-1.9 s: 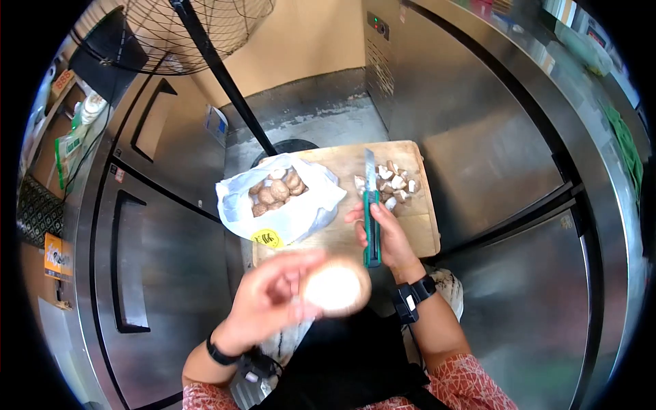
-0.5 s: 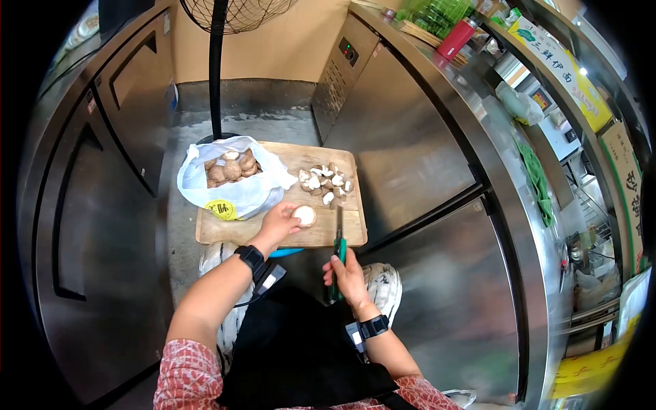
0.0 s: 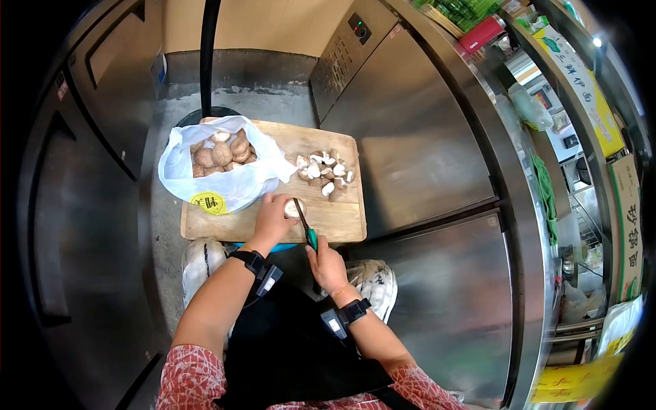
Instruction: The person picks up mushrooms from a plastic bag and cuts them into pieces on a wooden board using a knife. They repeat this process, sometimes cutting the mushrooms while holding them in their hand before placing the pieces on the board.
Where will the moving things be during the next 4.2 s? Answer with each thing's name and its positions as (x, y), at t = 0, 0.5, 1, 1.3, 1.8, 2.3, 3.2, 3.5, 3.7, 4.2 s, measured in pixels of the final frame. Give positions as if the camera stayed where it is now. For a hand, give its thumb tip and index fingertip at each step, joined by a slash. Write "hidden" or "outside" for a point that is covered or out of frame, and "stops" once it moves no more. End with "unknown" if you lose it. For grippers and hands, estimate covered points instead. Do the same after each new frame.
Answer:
green utility knife: (309, 232) (306, 231) (303, 229) (306, 233) (312, 249) (308, 239) (294, 244) (293, 243) (296, 245) (332, 222)
shiitake mushroom: (294, 208) (294, 208) (294, 209) (293, 209) (292, 212) (286, 216) (285, 217) (284, 218) (287, 215) (303, 208)
left hand: (293, 218)/(287, 197) (293, 221)/(287, 199) (293, 219)/(289, 200) (292, 221)/(289, 202) (291, 219)/(284, 199) (279, 216)/(273, 213) (278, 216)/(273, 214) (274, 213)/(271, 211) (272, 208)/(271, 204) (307, 217)/(297, 201)
right hand: (309, 248)/(318, 244) (307, 246)/(317, 243) (306, 243)/(315, 240) (308, 247)/(318, 242) (314, 264)/(325, 261) (306, 256)/(318, 254) (293, 258)/(303, 255) (293, 259)/(303, 255) (298, 259)/(308, 255) (326, 235)/(332, 237)

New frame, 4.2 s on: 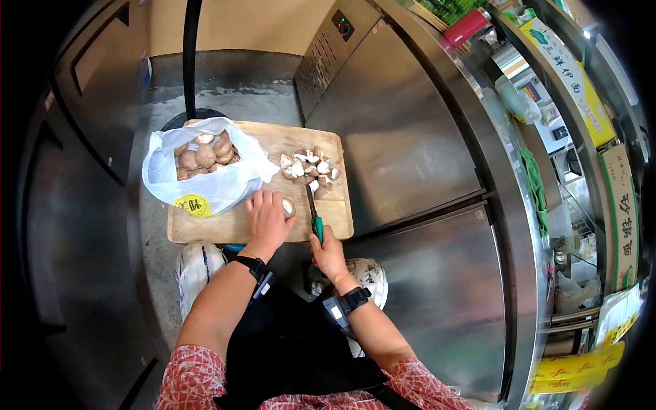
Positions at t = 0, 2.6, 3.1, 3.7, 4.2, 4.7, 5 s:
green utility knife: (317, 220) hidden (361, 268) (310, 216) (301, 226) stops

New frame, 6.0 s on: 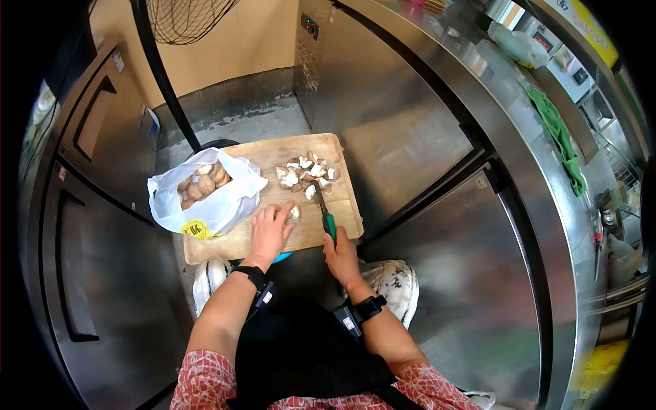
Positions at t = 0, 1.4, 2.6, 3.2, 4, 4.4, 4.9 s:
green utility knife: (327, 217) (346, 220) (347, 216) (346, 215) (341, 214) (330, 213) (308, 213)
shiitake mushroom: (294, 212) (310, 206) hidden (299, 211) hidden hidden hidden
left hand: (291, 227)/(291, 205) (314, 210)/(306, 201) (323, 218)/(326, 208) (300, 215)/(298, 206) (235, 177)/(238, 173) (215, 180)/(207, 172) (214, 181)/(207, 174)
right hand: (326, 235)/(331, 239) (337, 225)/(335, 225) (338, 224)/(335, 225) (337, 224)/(335, 224) (332, 225)/(331, 227) (322, 226)/(321, 228) (302, 225)/(302, 227)

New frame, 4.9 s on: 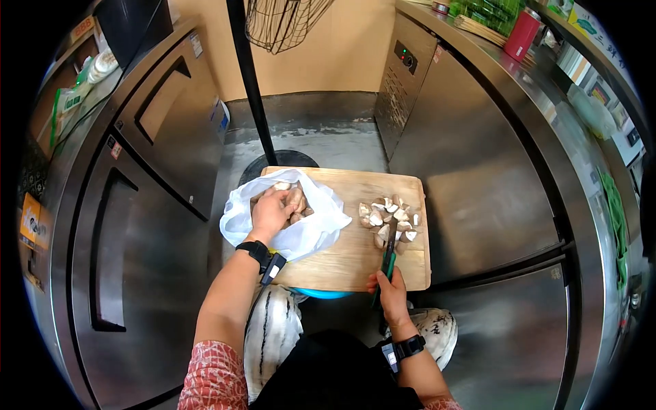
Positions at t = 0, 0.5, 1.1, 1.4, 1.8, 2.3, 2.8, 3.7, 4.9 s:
green utility knife: (388, 260) (379, 261) (376, 257) (368, 256) (349, 243) (385, 232) (390, 228) (396, 224) (402, 299)
white plastic bag of mushrooms: (284, 214) (284, 214) (291, 220) (288, 220) (290, 221) (311, 214) (309, 216) (318, 214) (289, 225)
large shiitake mushroom: hidden hidden hidden hidden hidden hidden hidden (302, 204) (325, 297)
left hand: (294, 204)/(287, 193) (258, 190)/(266, 192) (335, 277)/(335, 259) (304, 235)/(304, 228) (313, 247)/(309, 239) (291, 205)/(285, 204) (301, 212)/(301, 199) (290, 195)/(292, 192) (314, 316)/(305, 262)
right hand: (380, 271)/(378, 273) (370, 271)/(370, 272) (365, 268)/(366, 268) (360, 256)/(359, 257) (343, 237)/(343, 240) (385, 231)/(382, 230) (389, 236)/(383, 233) (395, 229)/(391, 227) (367, 331)/(378, 300)

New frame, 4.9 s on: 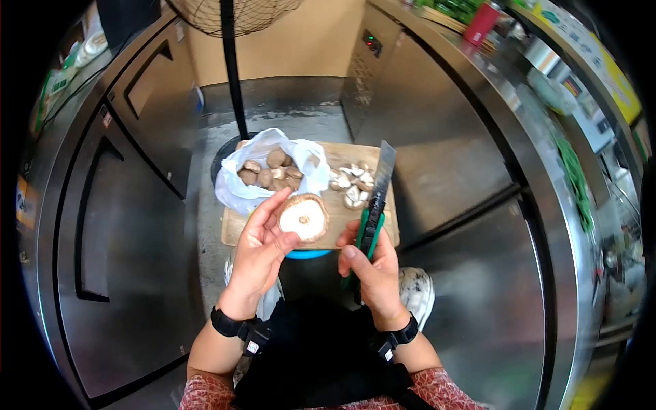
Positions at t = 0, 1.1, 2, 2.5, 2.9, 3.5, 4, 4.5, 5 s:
green utility knife: (372, 217) (372, 349) (340, 358) (339, 355) (339, 351) (339, 358) (343, 351) (343, 351) (338, 363)
large shiitake mushroom: (304, 218) (245, 334) (228, 345) (225, 333) (222, 331) (222, 336) (232, 339) (240, 341) (247, 341)
left hand: (296, 233)/(286, 191) (262, 382)/(219, 272) (188, 377)/(233, 275) (196, 376)/(203, 257) (195, 375)/(197, 256) (200, 384)/(196, 261) (217, 390)/(209, 267) (220, 389)/(215, 265) (221, 384)/(225, 268)
right hand: (344, 248)/(351, 222) (375, 365)/(386, 337) (362, 372)/(364, 346) (358, 372)/(364, 345) (356, 370)/(364, 343) (354, 375)/(360, 347) (354, 368)/(365, 338) (357, 372)/(366, 345) (359, 375)/(366, 349)

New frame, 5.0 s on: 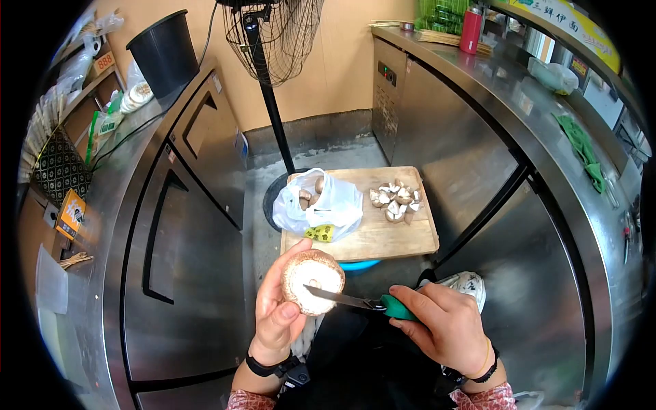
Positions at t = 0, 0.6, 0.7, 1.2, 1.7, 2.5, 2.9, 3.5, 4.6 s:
green utility knife: (381, 305) (386, 295) (379, 300) (384, 304) (387, 310) (381, 330) (370, 310) (380, 330) (368, 319)
large shiitake mushroom: (313, 282) (316, 284) (316, 287) (316, 288) (314, 283) (298, 286) (308, 289) (306, 291) (308, 284)
left hand: (291, 305)/(297, 238) (280, 297)/(314, 242) (276, 296)/(318, 246) (275, 294)/(322, 249) (279, 292)/(310, 241) (245, 280)/(309, 244) (252, 274)/(321, 248) (252, 271)/(326, 259) (265, 262)/(326, 257)
right hand: (400, 320)/(401, 287) (400, 315)/(404, 283) (396, 317)/(399, 285) (402, 325)/(403, 291) (405, 328)/(405, 295) (401, 343)/(397, 312) (393, 328)/(391, 295) (403, 340)/(399, 310) (389, 331)/(385, 300)

